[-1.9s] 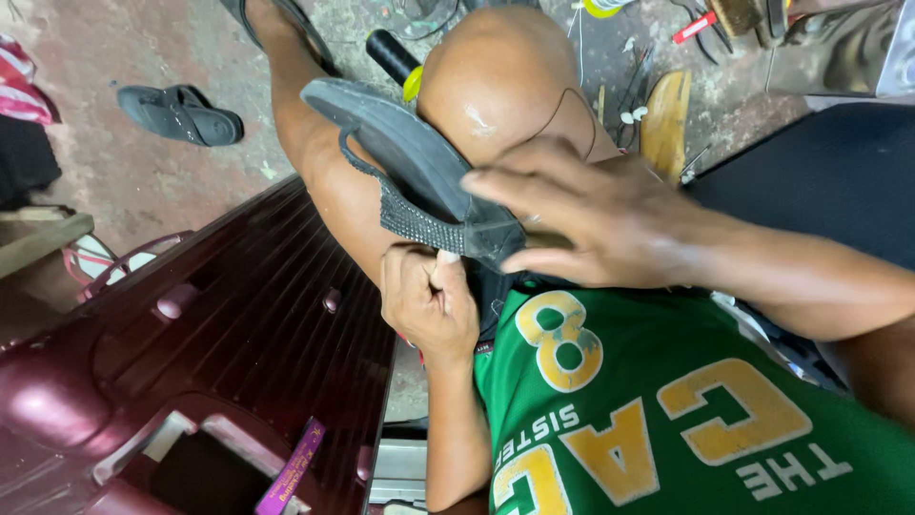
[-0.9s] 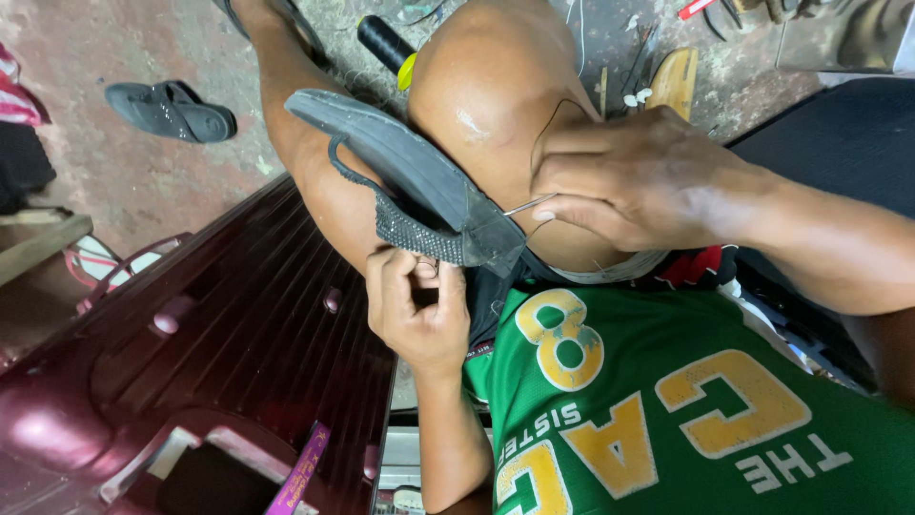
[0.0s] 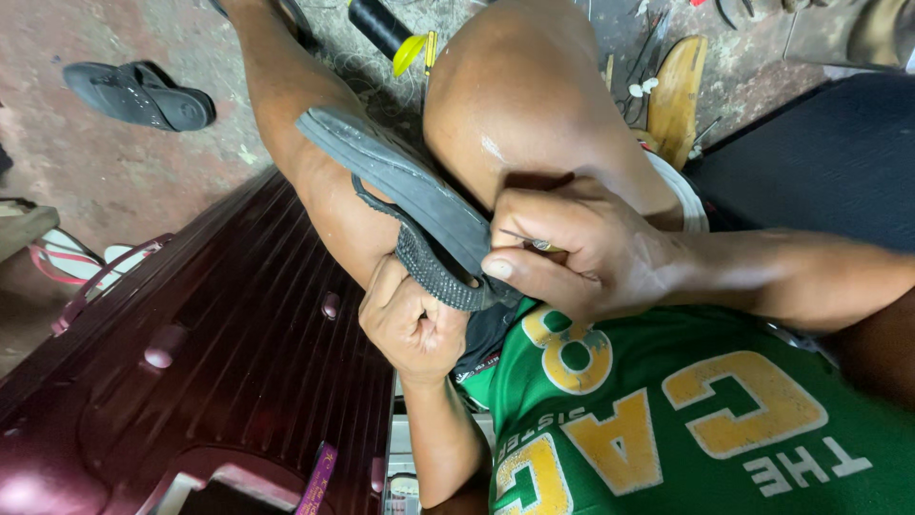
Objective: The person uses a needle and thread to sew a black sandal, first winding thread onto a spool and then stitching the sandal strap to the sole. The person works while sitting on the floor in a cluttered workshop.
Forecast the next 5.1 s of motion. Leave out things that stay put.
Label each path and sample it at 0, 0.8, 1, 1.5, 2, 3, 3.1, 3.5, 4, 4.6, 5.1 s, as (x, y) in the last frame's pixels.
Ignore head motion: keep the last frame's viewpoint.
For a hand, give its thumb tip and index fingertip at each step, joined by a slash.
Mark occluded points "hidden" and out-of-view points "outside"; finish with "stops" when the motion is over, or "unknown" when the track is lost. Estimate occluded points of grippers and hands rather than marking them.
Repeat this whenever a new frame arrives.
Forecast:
black sandal with studded strap: (412, 207) (416, 206) (418, 203) (416, 202) (413, 200) (418, 193) (416, 194) (416, 199) (415, 200) (493, 200) (491, 223)
sewing awl with yellowish handle: (538, 245) (523, 256) (519, 259) (511, 266) (506, 262) hidden hidden hidden (496, 253) (630, 140) (626, 144)
length of black thread: hidden (580, 213) (577, 147) (577, 147) (577, 147) (577, 147) (577, 147) (577, 147) (577, 147) (404, 373) (538, 318)
left hand: (461, 276)/(445, 296) (454, 267)/(443, 263) (452, 265)/(445, 256) (449, 268)/(444, 251) (455, 266)/(448, 247) (480, 258)/(465, 243) (478, 258)/(465, 241) (476, 263)/(464, 247) (471, 273)/(456, 263) (342, 392)/(336, 374) (528, 408)/(455, 281)
right hand: (492, 263)/(520, 254) (637, 153)/(614, 166) (667, 165)/(627, 167) (544, 279)/(509, 256) (546, 283)/(507, 256) (540, 299)/(525, 262) (532, 281)/(514, 263) (527, 267)/(531, 267) (508, 257)/(530, 249) (601, 187)/(598, 183) (597, 196)/(595, 187)

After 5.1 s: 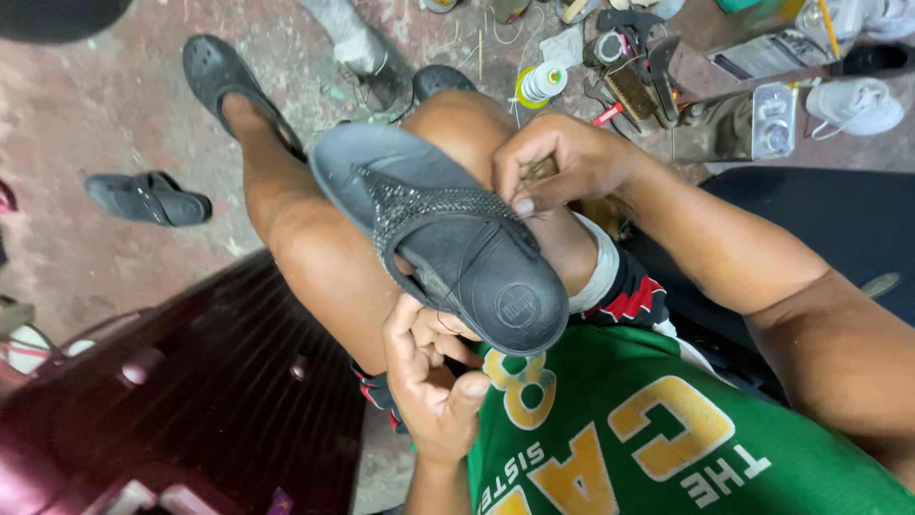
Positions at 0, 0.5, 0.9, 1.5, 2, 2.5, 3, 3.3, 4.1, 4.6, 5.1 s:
black sandal with studded strap: (442, 235) (443, 250) (428, 245) (431, 247) (407, 230) (400, 223) (397, 219) (392, 224) (395, 231) (441, 222) (440, 213)
sewing awl with yellowish handle: (535, 175) (544, 185) (540, 197) (534, 213) (495, 245) (476, 258) (476, 248) (473, 251) (473, 257) hidden hidden
length of black thread: (469, 269) (502, 269) (536, 148) (540, 151) (508, 164) (510, 166) (518, 160) (517, 162) (517, 153) (451, 345) (460, 302)
left hand: (479, 375)/(418, 288) (467, 344)/(412, 276) (467, 327)/(369, 261) (469, 325)/(387, 254) (421, 281)/(404, 243) (450, 278)/(420, 246) (457, 282)/(429, 255) (460, 287)/(431, 257) (465, 295)/(436, 270) (441, 416)/(424, 411) (448, 388)/(450, 363)
right hand: (521, 213)/(520, 210) (518, 229)/(516, 229) (512, 237)/(506, 224) (505, 234)/(520, 221) (508, 258)/(485, 243) (507, 265)/(476, 251) (503, 256)/(478, 245) (505, 257)/(491, 244) (486, 258)/(487, 246) (516, 189)/(517, 195) (524, 182)/(526, 191)

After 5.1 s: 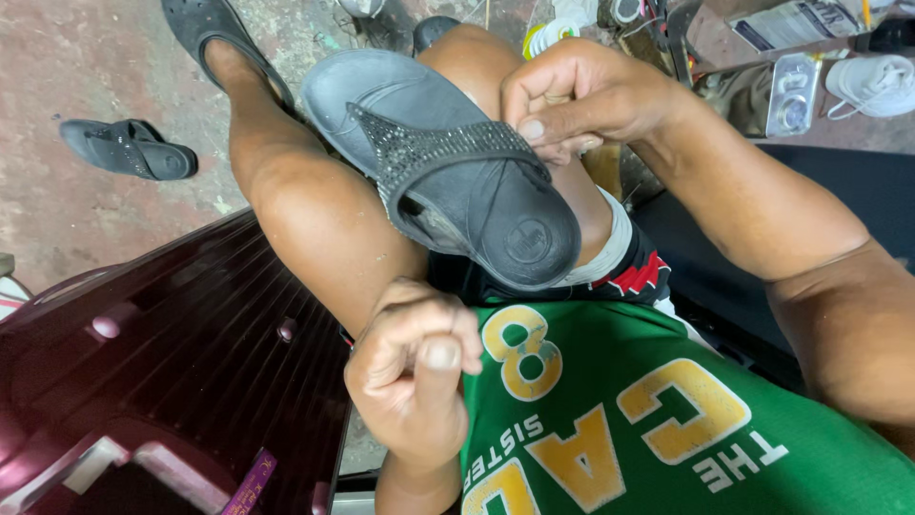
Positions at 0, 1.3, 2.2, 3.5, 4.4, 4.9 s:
black sandal with studded strap: (443, 166) (414, 187) (399, 201) (405, 189) stops
sewing awl with yellowish handle: hidden (523, 187) hidden (532, 218) (545, 233) hidden
length of black thread: (472, 243) (532, 104) (512, 118) (510, 118) (516, 163) (510, 172)
left hand: (454, 341)/(455, 318) (424, 259)/(432, 250) (424, 266)/(423, 271) (489, 249)/(472, 239) (480, 263)/(450, 209) (527, 269)/(426, 206)
right hand: (534, 131)/(536, 144) (511, 206)/(508, 202) (496, 237)/(476, 215) (525, 247)/(563, 201) (524, 265)/(517, 250) (525, 222)/(506, 202)

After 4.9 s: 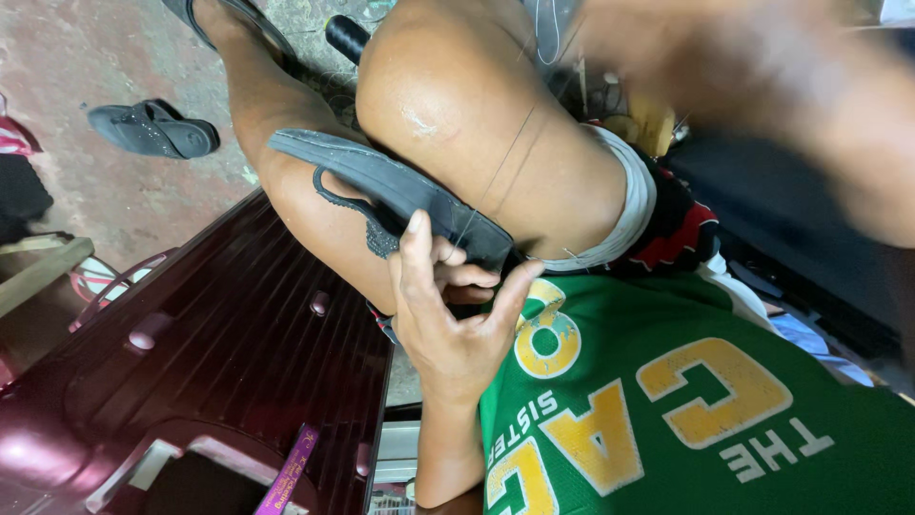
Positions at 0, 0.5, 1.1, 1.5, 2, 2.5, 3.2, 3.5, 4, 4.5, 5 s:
black sandal with studded strap: (396, 197) (396, 196) (409, 197) (397, 192) (397, 205) (398, 207) (390, 211) (393, 216) (405, 219) (372, 319) (397, 325)
sewing awl with yellowish handle: hidden hidden (495, 244) (493, 238) (539, 237) (512, 244) (521, 228) (516, 234) (533, 224) (533, 295) hidden
length of black thread: (512, 157) (505, 103) (523, 120) (519, 131) (513, 127) (516, 130) (459, 231) hidden hidden hidden (461, 457)
left hand: (534, 265)/(413, 214) (519, 275)/(406, 224) (431, 261)/(426, 261) (350, 291)/(357, 323) (436, 268)/(427, 284) (357, 321)/(384, 319) (445, 267)/(426, 295) (445, 272)/(427, 302) (436, 296)/(427, 289) (485, 407)/(455, 394) (535, 449)/(499, 423)
right hand: (534, 209)/(513, 187) (519, 237)/(484, 202) (472, 293)/(454, 215) (471, 279)/(444, 204) (554, 291)/(486, 196) (510, 247)/(517, 226) (488, 269)/(522, 260) (479, 260)/(514, 261) (485, 243)/(522, 237) (517, 353)/(456, 255) (549, 320)/(454, 244)

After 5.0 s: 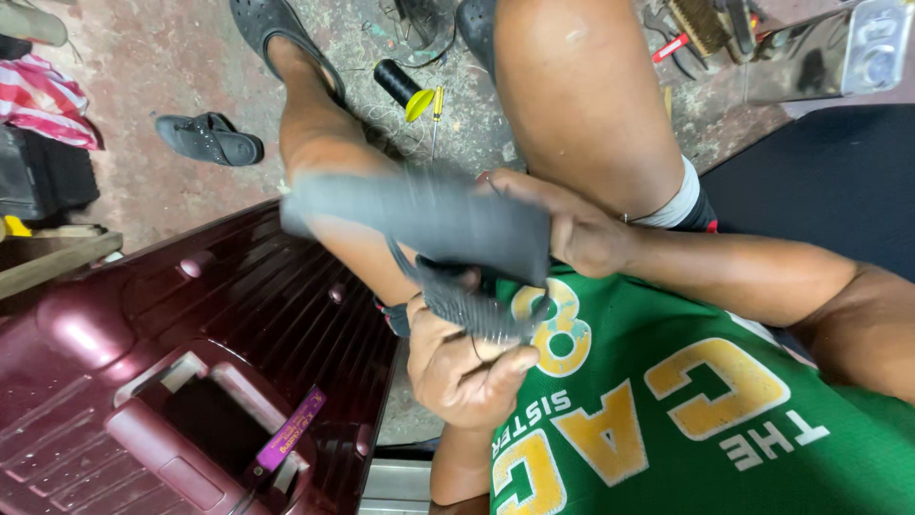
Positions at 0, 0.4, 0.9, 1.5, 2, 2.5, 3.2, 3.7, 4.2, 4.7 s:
black sandal with studded strap: (426, 236) (450, 197) (451, 209) (441, 201) (441, 170) (436, 183) (433, 145) (430, 146) (426, 145) (420, 126)
length of black thread: (475, 343) (461, 309) (452, 286) hidden hidden hidden (550, 96) (531, 83) stops
left hand: (540, 350)/(509, 329) (478, 358)/(458, 348) (400, 323)/(380, 308) (470, 237)/(454, 212) (439, 259)/(433, 240) (443, 247)/(436, 230) (441, 212)/(432, 204) (449, 206)/(445, 214) (450, 204)/(445, 193) (467, 201)/(457, 191)
right hand: (561, 229)/(477, 193) (538, 200)/(495, 279) (522, 199)/(486, 283) (514, 204)/(494, 227) (507, 215)/(495, 175) (497, 219)/(496, 183) (679, 89)/(671, 78) (534, 187)/(507, 167) (520, 188)/(495, 165) (534, 198)/(525, 184)

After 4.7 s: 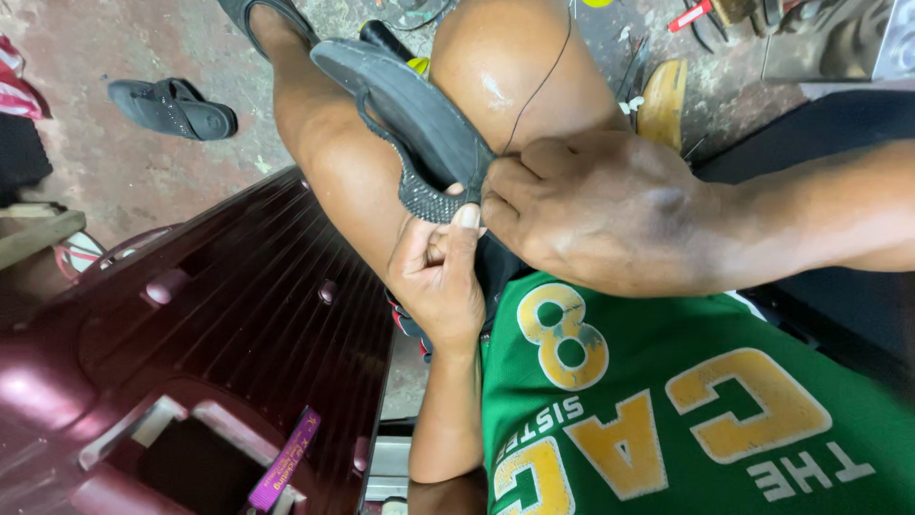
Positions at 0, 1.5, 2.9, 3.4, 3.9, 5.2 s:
black sandal with studded strap: (416, 133) (483, 118) (447, 137) (452, 145) (444, 157) (434, 156)
sewing awl with yellowish handle: hidden (614, 43) (596, 100) (587, 139) (536, 189) hidden
length of black thread: (543, 80) hidden hidden (578, 38) (557, 62) (540, 76)
left hand: (469, 213)/(459, 201) (617, 142)/(545, 102) (491, 206)/(469, 208) (476, 274)/(469, 266) (465, 227)/(480, 230) (481, 226)/(474, 223)
right hand: (548, 223)/(539, 208) (573, 107)/(590, 92) (556, 151)/(561, 142) (571, 171)/(547, 165) (559, 196)/(539, 181) (532, 221)/(562, 165)

